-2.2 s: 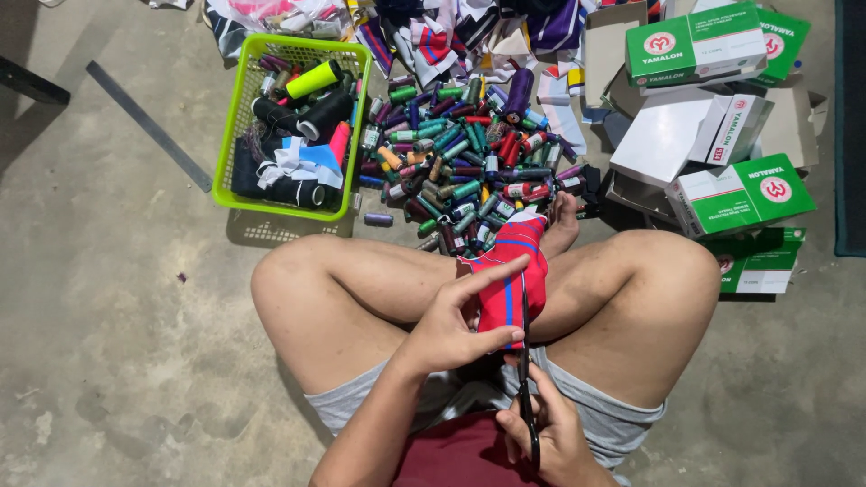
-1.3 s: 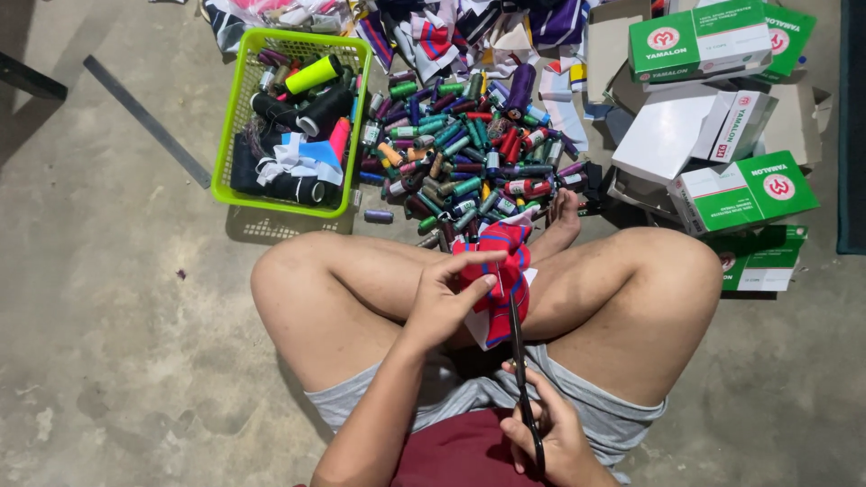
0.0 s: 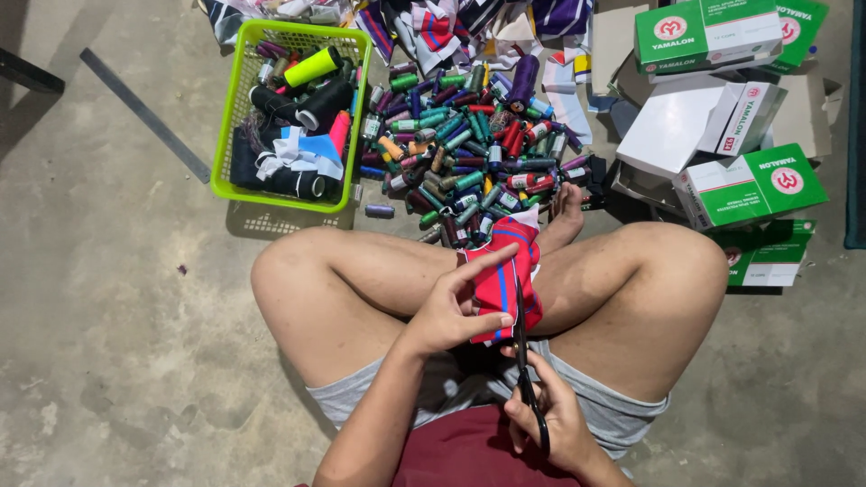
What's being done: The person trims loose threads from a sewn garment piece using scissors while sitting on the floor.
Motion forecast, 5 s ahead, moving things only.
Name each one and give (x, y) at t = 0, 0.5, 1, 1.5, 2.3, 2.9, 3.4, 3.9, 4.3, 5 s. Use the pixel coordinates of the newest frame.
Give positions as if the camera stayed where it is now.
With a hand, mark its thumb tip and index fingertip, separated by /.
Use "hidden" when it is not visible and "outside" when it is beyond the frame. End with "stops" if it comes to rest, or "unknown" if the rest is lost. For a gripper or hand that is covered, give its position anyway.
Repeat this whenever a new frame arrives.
red fabric piece with blue stripes: (503, 279) (504, 279) (507, 279) (507, 282) (507, 279) (526, 209) (521, 244) (523, 247) (524, 250) (530, 258)
black scissors: (525, 369) (526, 368) (528, 369) (553, 263) (572, 272) (659, 227) (538, 340) (513, 361) stops
left hand: (514, 321)/(515, 248) (516, 324)/(519, 253) (518, 325)/(522, 252) (512, 346)/(515, 266) (508, 343)/(517, 273) (511, 236)/(521, 197) (484, 291)/(483, 247) (489, 291)/(482, 239) (501, 307)/(496, 246) (508, 317)/(506, 247)
right hand: (503, 401)/(505, 350) (503, 400)/(506, 353) (503, 400)/(513, 346) (544, 307)/(565, 255) (539, 270)/(577, 251) (607, 246)/(657, 180) (523, 366)/(519, 322) (509, 388)/(492, 358) (495, 384)/(492, 348) (489, 387)/(496, 351)

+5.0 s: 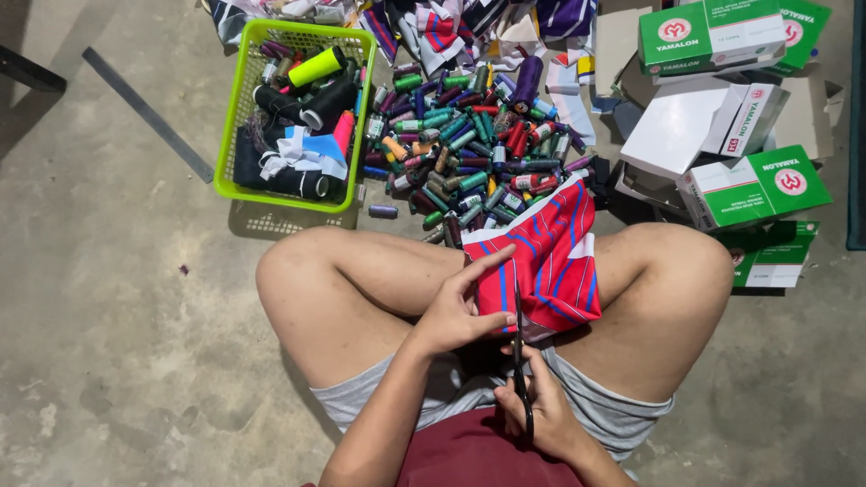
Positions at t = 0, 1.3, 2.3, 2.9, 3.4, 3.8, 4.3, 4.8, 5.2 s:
black scissors: (520, 363) (520, 363) (518, 368) (522, 362) (523, 358) (523, 360) (523, 361) (522, 358) (565, 359)
left hand: (516, 319)/(514, 249) (515, 326)/(512, 253) (507, 296)/(503, 245) (514, 319)/(495, 230) (515, 325)/(497, 231) (517, 327)/(500, 232) (517, 329)/(498, 234) (516, 327)/(498, 233) (497, 315)/(473, 224)
right hand: (496, 389)/(502, 354) (494, 389)/(501, 355) (496, 402)/(499, 364) (498, 392)/(502, 353) (499, 388)/(504, 350) (498, 387)/(505, 350) (497, 386)/(503, 347) (500, 385)/(504, 346) (523, 373)/(567, 334)

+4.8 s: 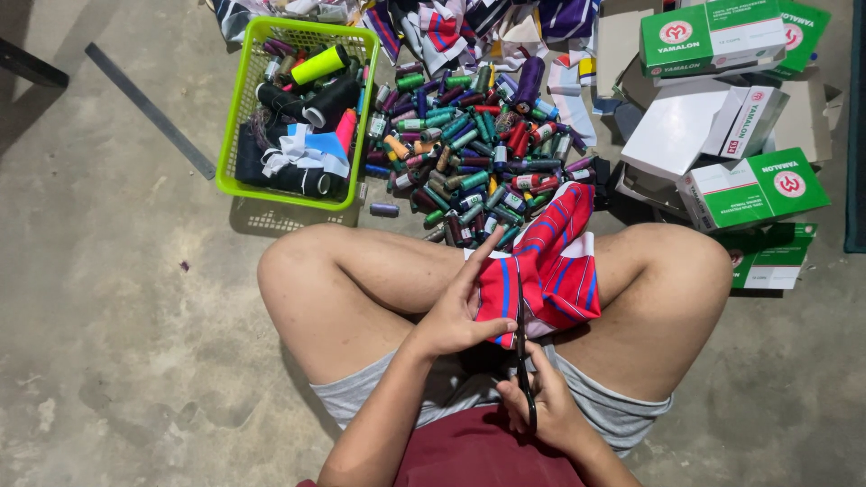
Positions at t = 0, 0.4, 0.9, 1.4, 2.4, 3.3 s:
red fabric piece with blue stripes: (543, 266) (536, 266) (529, 255) (536, 209) (497, 261) (504, 280)
black scissors: (522, 357) (564, 358) (588, 211) (583, 294) (534, 371) (530, 374)
left hand: (517, 325)/(500, 232) (499, 313)/(475, 223) (488, 201)/(491, 197) (487, 293)/(494, 254) (500, 289)/(492, 221) (512, 333)/(499, 230)
right hand: (500, 383)/(504, 344) (523, 372)/(567, 333) (565, 221)/(591, 179) (562, 332)/(588, 277) (525, 415)/(511, 355) (507, 415)/(510, 349)

